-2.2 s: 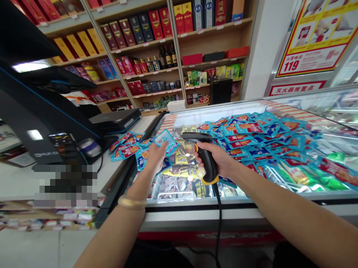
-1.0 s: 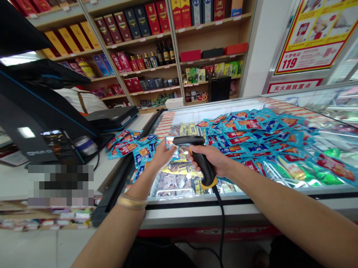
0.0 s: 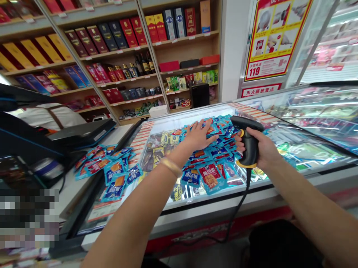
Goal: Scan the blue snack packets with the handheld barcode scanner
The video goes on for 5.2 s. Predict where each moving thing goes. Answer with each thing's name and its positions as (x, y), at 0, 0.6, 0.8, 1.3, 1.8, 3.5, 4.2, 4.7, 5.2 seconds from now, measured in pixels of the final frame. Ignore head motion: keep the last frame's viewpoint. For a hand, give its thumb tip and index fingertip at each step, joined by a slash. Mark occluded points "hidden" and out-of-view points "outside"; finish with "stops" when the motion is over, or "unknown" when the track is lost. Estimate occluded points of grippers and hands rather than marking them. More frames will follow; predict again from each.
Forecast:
black and yellow barcode scanner: (250, 140) (179, 153) (168, 157) (175, 158) (176, 159) (192, 145) (243, 134) (182, 147) (179, 162)
blue snack packet: (133, 175) (136, 174) (140, 170) (155, 157) (155, 156) (155, 132) hidden hidden hidden
blue snack packet: hidden hidden hidden (133, 161) (133, 161) (133, 161) (133, 161) (133, 161) (155, 165)
left hand: (217, 137)/(211, 121) (135, 183)/(132, 162) (140, 179)/(138, 165) (162, 159)/(153, 153) (160, 156)/(154, 158) (158, 134)/(160, 132) (215, 136)/(217, 123) (153, 152)/(151, 146) (153, 175)/(157, 159)
right hand: (243, 129)/(241, 134) (168, 142)/(170, 148) (157, 146)/(159, 152) (166, 147)/(165, 154) (166, 148)/(166, 154) (183, 133)/(182, 140) (239, 122)/(236, 127) (172, 134)/(172, 141) (169, 151)/(169, 157)

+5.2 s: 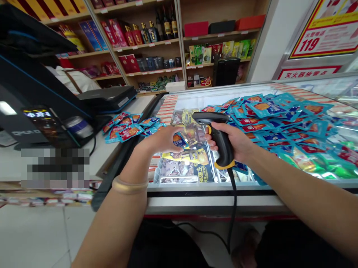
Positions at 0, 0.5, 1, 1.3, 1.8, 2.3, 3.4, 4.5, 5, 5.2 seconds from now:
black and yellow barcode scanner: (221, 139) (220, 140) (220, 141) (219, 140) (243, 124) (330, 116) (216, 138) (219, 137) stops
blue snack packet: (179, 140) (173, 122) (177, 120) (179, 120) (186, 113) hidden hidden hidden hidden hidden
blue snack packet: (156, 124) (156, 124) (156, 124) (156, 124) (156, 124) (156, 124) (164, 133) (181, 119) stops
left hand: (181, 150)/(185, 133) (175, 122)/(175, 127) (179, 113)/(177, 116) (179, 116)/(178, 118) (184, 112)/(184, 106) (273, 112)/(275, 103) (169, 142)/(168, 128) (180, 118)/(180, 118) (182, 119)/(182, 117) (182, 119)/(183, 116)
right hand: (209, 124)/(209, 132) (209, 125)/(207, 133) (208, 125)/(208, 134) (208, 124)/(208, 134) (236, 104)/(231, 114) (328, 95)/(320, 104) (204, 123)/(205, 131) (209, 122)/(207, 129) (209, 121)/(210, 127) (210, 120)/(210, 126)

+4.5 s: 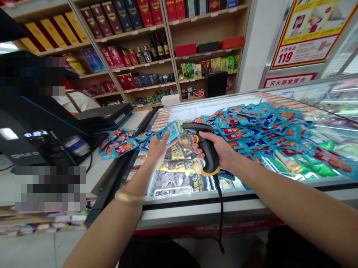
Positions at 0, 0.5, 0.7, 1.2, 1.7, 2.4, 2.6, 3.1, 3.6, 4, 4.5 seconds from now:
black and yellow barcode scanner: (208, 147) (207, 146) (207, 145) (268, 121) (301, 121) (209, 134) (202, 143) (202, 150) (201, 150) (201, 152) (200, 154)
blue snack packet: (169, 134) (170, 132) (169, 133) (218, 108) (227, 112) (239, 116) stops
blue snack packet: (145, 136) (145, 136) (145, 136) (145, 136) (145, 136) (152, 136) (154, 137) (161, 141) (152, 127) (167, 131) (167, 129)
left hand: (172, 131)/(172, 131) (173, 132)/(174, 130) (173, 133)/(175, 129) (220, 113)/(221, 102) (256, 128)/(244, 107) (160, 133)/(151, 124) (159, 137)/(152, 131) (161, 145)/(165, 140) (153, 127)/(156, 122) (165, 130)/(167, 125) (163, 127)/(166, 123)
right hand: (197, 134)/(196, 140) (198, 133)/(198, 139) (199, 132)/(199, 138) (262, 104)/(257, 112) (297, 104)/(293, 112) (200, 118)/(200, 125) (191, 129)/(191, 136) (191, 137)/(190, 144) (191, 138)/(191, 145) (190, 139)/(190, 146) (188, 141)/(189, 148)

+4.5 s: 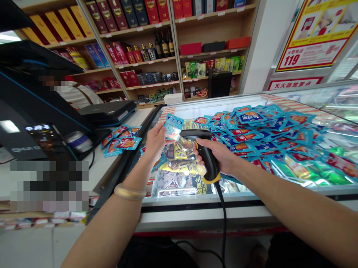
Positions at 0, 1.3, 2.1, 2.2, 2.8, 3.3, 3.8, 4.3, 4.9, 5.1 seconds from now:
black and yellow barcode scanner: (207, 155) (320, 126) (211, 145) (212, 146) (212, 151) (209, 155) (214, 149) (300, 123) (306, 125) (269, 126)
blue snack packet with red label: (164, 142) (164, 142) (164, 141) (165, 140) (178, 132) (174, 128) (181, 128) (255, 100) hidden hidden
left hand: (169, 126)/(171, 121) (257, 119)/(259, 108) (167, 149)/(162, 133) (168, 148)/(164, 133) (172, 123)/(180, 128) (166, 122)/(173, 123) (178, 124)/(180, 124) (243, 110)/(242, 99) (247, 111)/(242, 96) (195, 121)/(188, 110)
right hand: (195, 141)/(195, 149) (316, 109)/(313, 115) (200, 130)/(201, 137) (201, 132)/(201, 139) (200, 136)/(201, 144) (197, 140)/(197, 149) (203, 134)/(204, 141) (294, 104)/(288, 112) (301, 106)/(295, 114) (262, 108)/(259, 116)

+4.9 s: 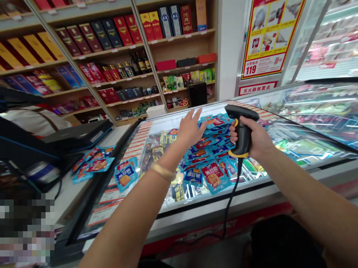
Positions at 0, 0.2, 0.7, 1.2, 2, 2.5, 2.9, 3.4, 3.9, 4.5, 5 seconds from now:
black and yellow barcode scanner: (243, 131) (216, 136) (170, 156) (177, 158) (175, 160) (173, 166) (171, 170) (175, 159) (203, 140) (183, 149) (169, 164)
blue snack packet: (125, 176) (127, 176) (130, 175) (146, 159) (135, 154) (136, 151) (136, 150) (145, 148) (182, 141) (168, 154) hidden
left hand: (205, 123)/(201, 110) (165, 136)/(159, 126) (140, 185)/(140, 168) (155, 164)/(154, 149) (146, 149)/(146, 145) (135, 148)/(138, 141) (135, 146)/(134, 137) (147, 147)/(149, 137) (193, 146)/(190, 139) (151, 161)/(147, 146) unknown
right hand: (236, 117)/(235, 123) (208, 122)/(208, 128) (160, 144)/(162, 150) (167, 146)/(167, 152) (165, 149)/(165, 154) (163, 154)/(162, 161) (161, 157)/(159, 164) (166, 146)/(165, 152) (196, 127)/(195, 132) (173, 137)/(174, 143) (158, 153)/(159, 159)

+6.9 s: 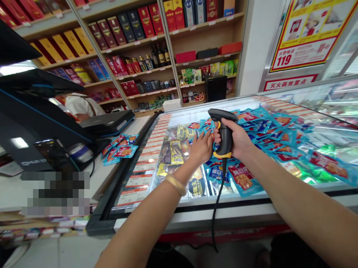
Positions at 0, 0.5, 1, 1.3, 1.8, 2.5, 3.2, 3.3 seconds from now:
black and yellow barcode scanner: (225, 133) (223, 136) (189, 148) (183, 157) (188, 156) stops
blue snack packet with red label: (182, 148) (201, 146) hidden hidden hidden hidden hidden hidden
bunch of blue snack packets: (120, 150) (120, 150) (123, 151) (124, 152) (138, 161) (144, 174) stops
blue snack packet: hidden hidden (130, 140) (130, 140) (130, 140) (136, 139) (150, 144) (155, 145)
left hand: (211, 135)/(210, 129) (192, 133)/(190, 124) (124, 139)/(120, 135) (128, 139)/(125, 136) (151, 149)/(151, 141) (143, 139)/(133, 134) (150, 145)/(154, 140) (153, 147)/(157, 141)
right hand: (219, 119)/(218, 125) (216, 122)/(215, 127) (179, 136)/(180, 142) (172, 145)/(175, 151) (178, 145)/(180, 150) stops

